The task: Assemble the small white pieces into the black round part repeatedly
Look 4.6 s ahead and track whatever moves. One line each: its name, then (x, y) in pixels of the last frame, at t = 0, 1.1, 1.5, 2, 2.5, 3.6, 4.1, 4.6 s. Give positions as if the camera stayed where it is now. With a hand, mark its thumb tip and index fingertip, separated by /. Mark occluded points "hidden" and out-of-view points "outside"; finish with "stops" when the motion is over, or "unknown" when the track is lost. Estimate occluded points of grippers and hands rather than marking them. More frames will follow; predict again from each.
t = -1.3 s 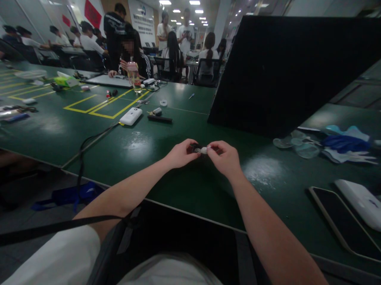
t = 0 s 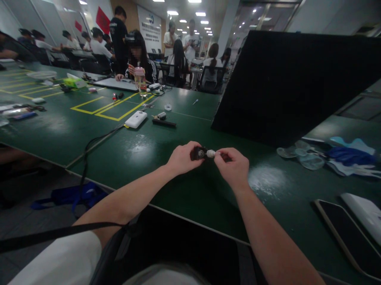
black rounded earbud case: (198, 154) (197, 154) (198, 154) (197, 155) (198, 155) hidden (159, 136) (175, 141)
small white earbud: (211, 154) (207, 155) (209, 155) (207, 156) (211, 155) (210, 156) (203, 162) (186, 157)
small white earbud: (201, 154) (200, 155) (201, 155) (200, 155) (201, 156) hidden (165, 147) (165, 147)
left hand: (203, 159)/(201, 148) (202, 161)/(201, 149) (202, 161)/(201, 149) (203, 161)/(202, 150) (202, 161)/(201, 150) (178, 154)/(185, 146) (161, 138)/(158, 130) (174, 145)/(171, 136)
right hand: (217, 153)/(215, 154) (211, 154)/(209, 154) (213, 153)/(211, 154) (211, 154)/(208, 154) (214, 153)/(212, 154) (213, 152)/(211, 155) (205, 159)/(203, 163) (190, 158)/(187, 156)

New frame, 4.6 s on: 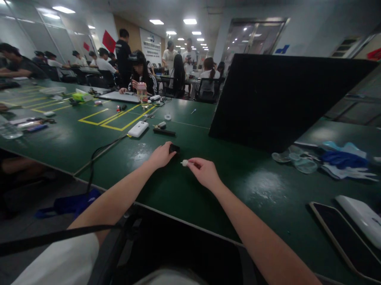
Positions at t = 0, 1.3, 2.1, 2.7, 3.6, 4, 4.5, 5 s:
black rounded earbud case: (174, 149) (198, 157) (201, 162) (195, 151) (197, 162) (196, 162) stops
small white earbud: (185, 163) (218, 155) (205, 162) (195, 151) (200, 164) (199, 164) (199, 163) (198, 160)
small white earbud: (165, 154) (165, 154) (165, 154) (201, 170) (207, 159) (205, 162) (205, 163) (204, 159)
left hand: (173, 152)/(171, 144) (200, 161)/(199, 151) (207, 168)/(206, 157) (194, 155)/(193, 146) (200, 168)/(199, 158) (200, 167)/(198, 158) stops
right hand: (188, 164)/(186, 162) (215, 154)/(218, 152) (209, 166)/(205, 166) (200, 168)/(204, 167) (207, 160)/(205, 155) (206, 161)/(204, 158) (206, 163)/(203, 161) (206, 161)/(206, 156)

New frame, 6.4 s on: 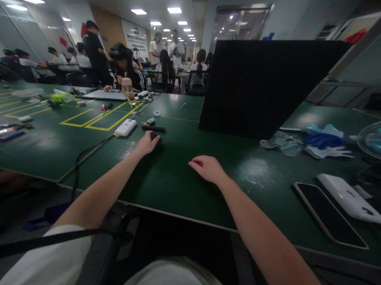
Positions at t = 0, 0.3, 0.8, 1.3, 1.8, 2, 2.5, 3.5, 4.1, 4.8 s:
black rounded earbud case: (155, 136) (171, 142) (197, 157) (176, 142) (187, 152) (186, 154) (188, 154) (179, 141) (184, 148) (190, 151)
small white earbud: hidden hidden hidden hidden (200, 151) (192, 155) (192, 155) (179, 142) (183, 148) (185, 147)
small white earbud: hidden hidden hidden (193, 153) (198, 152) (199, 152) (204, 150) (208, 157) (200, 151) (174, 184)
left hand: (159, 136)/(154, 133) (175, 144)/(171, 139) (202, 158)/(200, 152) (174, 137)/(177, 138) (190, 158)/(190, 146) (193, 162)/(194, 151) (193, 160)/(192, 148) (182, 142)/(177, 136) (187, 150)/(183, 142) (192, 152)/(187, 145)
right hand: (190, 163)/(190, 164) (195, 155)/(196, 160) (214, 142)/(207, 149) (182, 167)/(181, 165) (199, 150)/(199, 147) (193, 157)/(190, 155) (198, 149)/(199, 144) (208, 160)/(208, 151) (201, 152)/(198, 148) (195, 153)/(191, 149)

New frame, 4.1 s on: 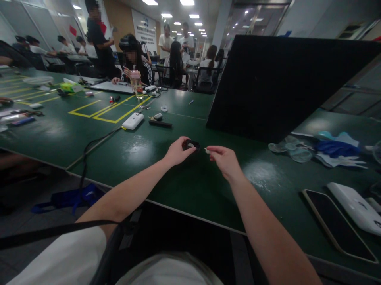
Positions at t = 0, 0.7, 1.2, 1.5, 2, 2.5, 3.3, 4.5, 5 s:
black rounded earbud case: (191, 146) (197, 149) (192, 145) (192, 145) (195, 149) (194, 148) (194, 148) (141, 133) (196, 147)
small white earbud: (190, 146) (191, 145) (193, 145) (192, 145) (197, 150) (195, 149) (195, 148) (162, 149) (162, 149)
small white earbud: (208, 150) (179, 181) (190, 177) (204, 144) (207, 146) (205, 147) (203, 149) (154, 144) hidden
left hand: (194, 148)/(191, 140) (199, 150)/(194, 144) (196, 147)/(191, 139) (196, 148)/(192, 140) (200, 153)/(197, 145) (199, 153)/(196, 144) (199, 152)/(196, 142) (147, 133)/(141, 125) (200, 151)/(196, 143)
right hand: (209, 151)/(205, 147) (203, 152)/(199, 147) (187, 180)/(182, 174) (202, 144)/(202, 137) (205, 148)/(208, 136) (203, 150)/(204, 139) (210, 142)/(205, 144) (206, 146)/(199, 157) (230, 139)/(216, 147)

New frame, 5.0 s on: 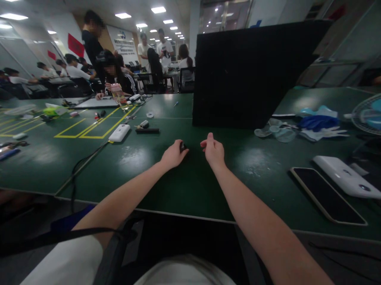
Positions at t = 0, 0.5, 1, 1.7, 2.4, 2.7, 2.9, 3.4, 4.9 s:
black rounded earbud case: (183, 147) (177, 147) (166, 143) (174, 155) (176, 157) (175, 152) (170, 144) (169, 147) (176, 155)
small white earbud: (151, 155) (151, 155) (162, 156) (180, 156) (179, 158) (178, 152) (171, 145) (171, 147) (179, 156)
small white earbud: hidden hidden hidden hidden hidden hidden hidden (209, 164) (186, 156)
left hand: (188, 151)/(183, 143) (178, 146)/(175, 139) (168, 144)/(163, 137) (179, 161)/(180, 149) (180, 163)/(181, 152) (177, 156)/(175, 145) (170, 148)/(167, 140) (171, 149)/(167, 141) (179, 161)/(179, 151)
right hand: (210, 134)/(201, 144) (186, 153)/(185, 150) (185, 165)/(180, 163) (179, 158)/(176, 155) (184, 159)/(177, 161) (188, 150)/(184, 146) (188, 159)/(194, 147) (204, 167)/(207, 161) (185, 158)/(182, 153)

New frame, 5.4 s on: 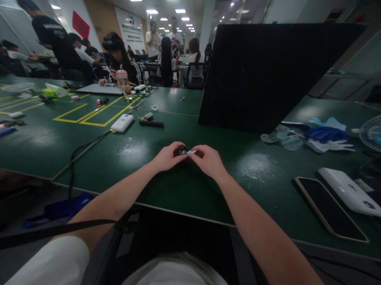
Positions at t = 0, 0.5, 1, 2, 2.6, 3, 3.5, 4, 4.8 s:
black rounded earbud case: (182, 150) (181, 148) (182, 151) (166, 141) (170, 136) (194, 150) (196, 150) (195, 150) (195, 155)
small white earbud: (183, 152) (184, 149) (183, 153) hidden hidden (163, 141) (163, 141) (163, 141) hidden
small white earbud: (190, 153) (190, 149) (190, 155) (169, 143) hidden hidden hidden hidden hidden
left hand: (185, 156)/(185, 145) (185, 154)/(184, 144) (186, 158)/(185, 147) (163, 144)/(167, 135) (171, 137)/(166, 129) (192, 148)/(189, 141) (196, 147)/(193, 142) unknown
right hand: (190, 153)/(191, 152) (192, 150)/(191, 151) (192, 150)/(192, 153) (194, 145)/(198, 158) (194, 146)/(194, 149) (191, 158)/(195, 148) (191, 157)/(195, 141) (189, 159)/(192, 145) (197, 162)/(197, 157)

